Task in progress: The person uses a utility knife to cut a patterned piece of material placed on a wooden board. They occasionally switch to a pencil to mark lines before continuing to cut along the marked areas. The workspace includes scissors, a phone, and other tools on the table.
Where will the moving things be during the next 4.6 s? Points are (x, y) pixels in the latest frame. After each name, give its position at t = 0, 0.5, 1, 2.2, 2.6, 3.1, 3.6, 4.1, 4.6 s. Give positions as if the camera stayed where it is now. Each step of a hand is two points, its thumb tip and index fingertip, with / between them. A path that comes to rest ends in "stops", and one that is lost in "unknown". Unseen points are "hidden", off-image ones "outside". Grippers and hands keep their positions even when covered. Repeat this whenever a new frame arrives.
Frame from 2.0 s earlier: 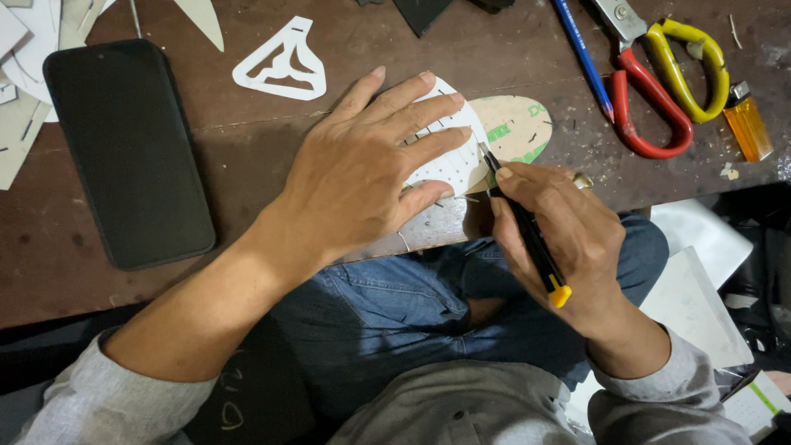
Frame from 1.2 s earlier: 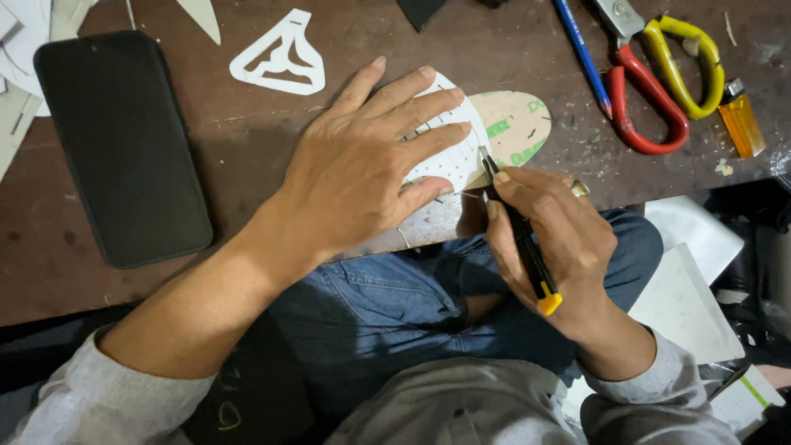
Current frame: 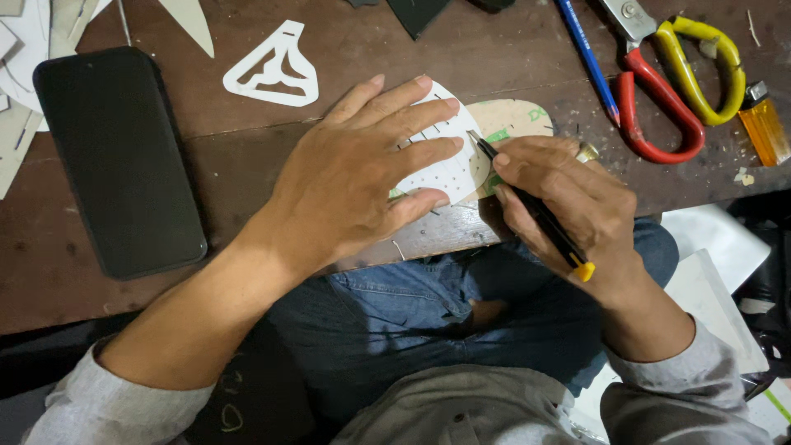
black and yellow utility knife: (531, 206) (532, 213) (535, 219) (524, 246) (548, 229) (550, 234) (569, 220) (564, 223) (555, 229)
left hand: (440, 200)/(458, 144) (444, 196)/(460, 143) (444, 196)/(459, 144) (444, 194)/(456, 146) (442, 200)/(452, 128) (448, 179)/(459, 128) (456, 177)/(473, 129) (475, 124)/(461, 153) (437, 79)/(445, 103)
right hand: (498, 189)/(498, 170) (503, 192)/(499, 173) (503, 200)/(502, 178) (496, 216)/(499, 199) (520, 204)/(522, 184) (519, 207)/(516, 190) (540, 197)/(539, 176) (544, 190)/(543, 175) (528, 200)/(525, 183)

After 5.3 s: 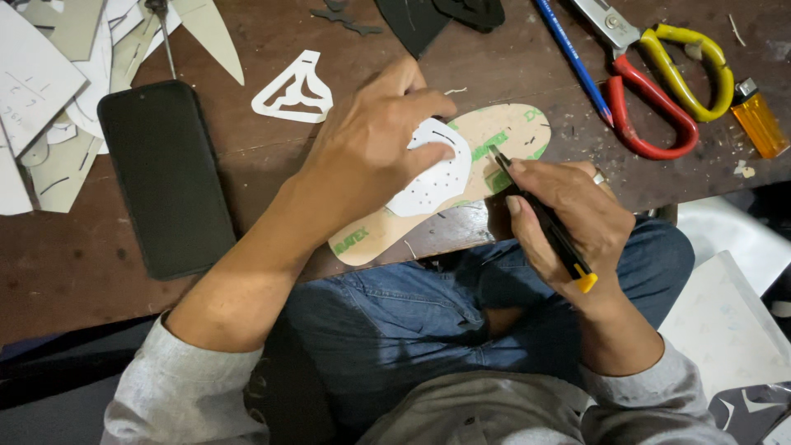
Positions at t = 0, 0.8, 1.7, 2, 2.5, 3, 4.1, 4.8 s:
black and yellow utility knife: (543, 219) (545, 214) (536, 192) (539, 188) (545, 177) (540, 185) (522, 213) (519, 225)
white paper pattern with slits and dots: (426, 166) (437, 169) (435, 169) (433, 169) (435, 172) (436, 172) (440, 174) (442, 176)
left hand: (450, 155)/(451, 128) (453, 168)/(436, 147) (453, 157)/(429, 139) (447, 205)/(448, 133) (432, 236)/(452, 164) (438, 234)/(452, 161) (448, 231)/(450, 163) (458, 232)/(449, 165)
right hand: (515, 195)/(517, 174) (503, 190)/(506, 171) (490, 172)/(490, 160) (493, 173)/(492, 160) (498, 169)/(493, 153) (498, 172)/(492, 156) (488, 185)/(492, 176) (488, 191)/(495, 188)

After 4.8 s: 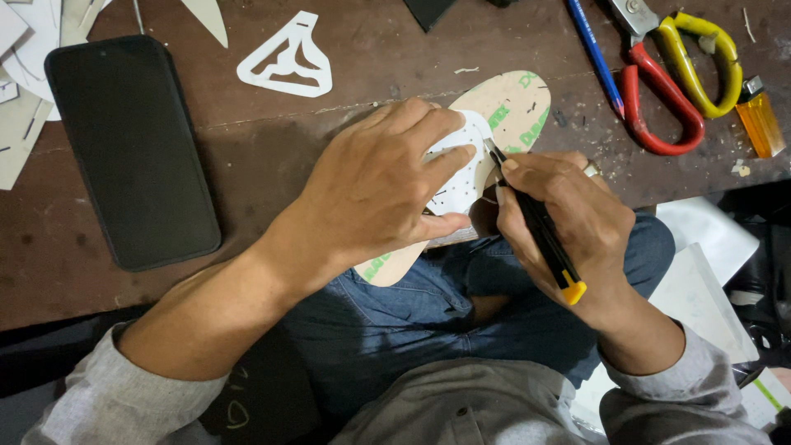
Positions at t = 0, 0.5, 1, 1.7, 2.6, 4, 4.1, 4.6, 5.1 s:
black and yellow utility knife: (534, 221) (534, 229) (562, 203) (553, 188) (549, 194) (539, 216) (538, 219) (537, 226) (535, 234)
right hand: (502, 184)/(511, 181) (502, 195)/(510, 188) (520, 181)/(521, 164) (509, 167)/(508, 158) (508, 170)/(508, 159) (505, 187)/(512, 175) (506, 188)/(511, 180) (506, 193)/(513, 183) (504, 198)/(512, 191)

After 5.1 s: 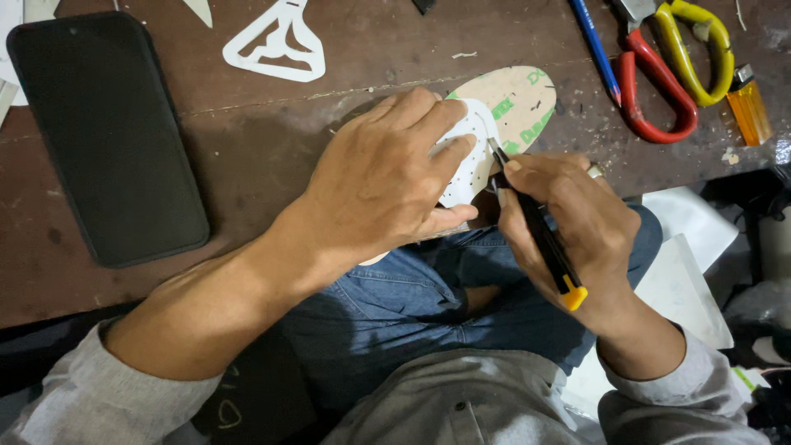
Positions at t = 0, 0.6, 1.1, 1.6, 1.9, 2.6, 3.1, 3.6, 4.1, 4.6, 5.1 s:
black and yellow utility knife: (536, 224) (552, 220) (546, 212) (551, 191) (555, 189) (565, 200) (559, 196) (549, 213) (573, 210) (563, 202) (550, 198)
left hand: (466, 219)/(457, 140) (465, 216)/(455, 146) (466, 216)/(453, 147) (465, 213)/(458, 145) (465, 212)/(457, 145) (465, 210)/(453, 151) (465, 213)/(456, 148) (464, 212)/(453, 149) (465, 209)/(452, 152) (450, 201)/(463, 125) (453, 200)/(463, 129)
right hand: (505, 188)/(513, 180) (515, 188)/(522, 170) (511, 185)/(518, 166) (515, 164)/(516, 144) (514, 162)/(514, 144) (527, 168)/(528, 155) (518, 165)/(519, 153) (514, 174)/(517, 170) (531, 179)/(532, 167) (523, 170)/(530, 154) (514, 170)/(517, 153)

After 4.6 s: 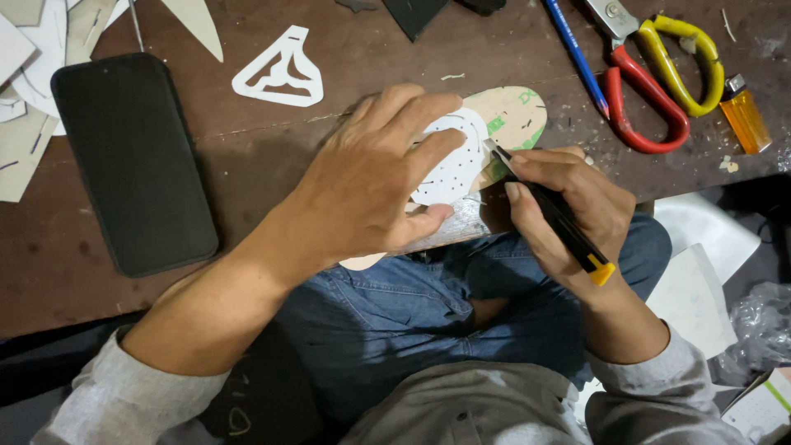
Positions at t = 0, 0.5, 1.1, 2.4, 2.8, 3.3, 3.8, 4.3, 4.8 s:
black and yellow utility knife: (550, 211) (537, 208) (541, 203) (551, 205) (600, 181) (593, 174) (612, 166) (609, 166) (585, 176)
white paper pattern with slits and dots: (445, 157) (443, 156) (443, 157) (445, 157) (491, 170) (485, 170) (488, 169) (500, 114) (487, 130)
left hand: (444, 212)/(451, 140) (447, 212)/(452, 144) (445, 212)/(454, 150) (450, 215)/(445, 147) (463, 213)/(494, 164) (456, 222)/(493, 160) (455, 226)/(494, 156) (458, 158)/(472, 79) (430, 129)/(476, 119)
right hand: (511, 182)/(517, 167) (502, 182)/(505, 166) (504, 176)/(505, 161) (514, 176)/(515, 161) (576, 155)/(567, 119) (538, 166)/(550, 143) (555, 147)/(571, 132) (524, 169)/(568, 132) (510, 160)/(540, 130)

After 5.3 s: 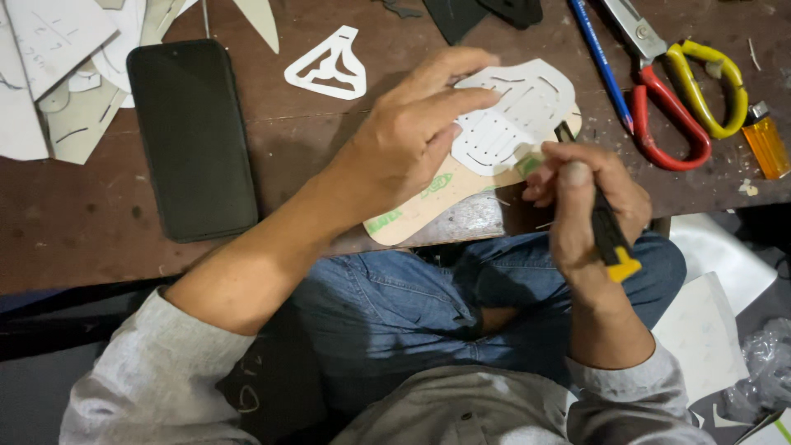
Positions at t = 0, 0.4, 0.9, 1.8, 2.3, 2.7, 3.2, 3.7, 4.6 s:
black and yellow utility knife: (597, 204) (591, 222) (529, 227) (515, 226) (513, 232) (518, 234) (522, 237) (530, 241) (556, 217)
white paper pattern with slits and dots: (509, 116) (507, 136) (506, 135) (504, 134) (507, 134) (506, 136) (508, 136) stops
left hand: (452, 117)/(495, 98) (461, 139)/(483, 135) (455, 160)/(485, 138) (453, 155)/(483, 135) (454, 157)/(485, 137) (455, 159)/(485, 137) (455, 161)/(485, 139) (455, 162)/(484, 141) (471, 188)/(446, 163)
right hand: (576, 160)/(551, 150) (577, 182)/(583, 164) (498, 198)/(505, 185) (487, 199)/(493, 191) (486, 202)/(492, 199) (488, 204)/(494, 204) (492, 206)/(499, 209) (498, 212)/(503, 210) (531, 186)/(535, 178)

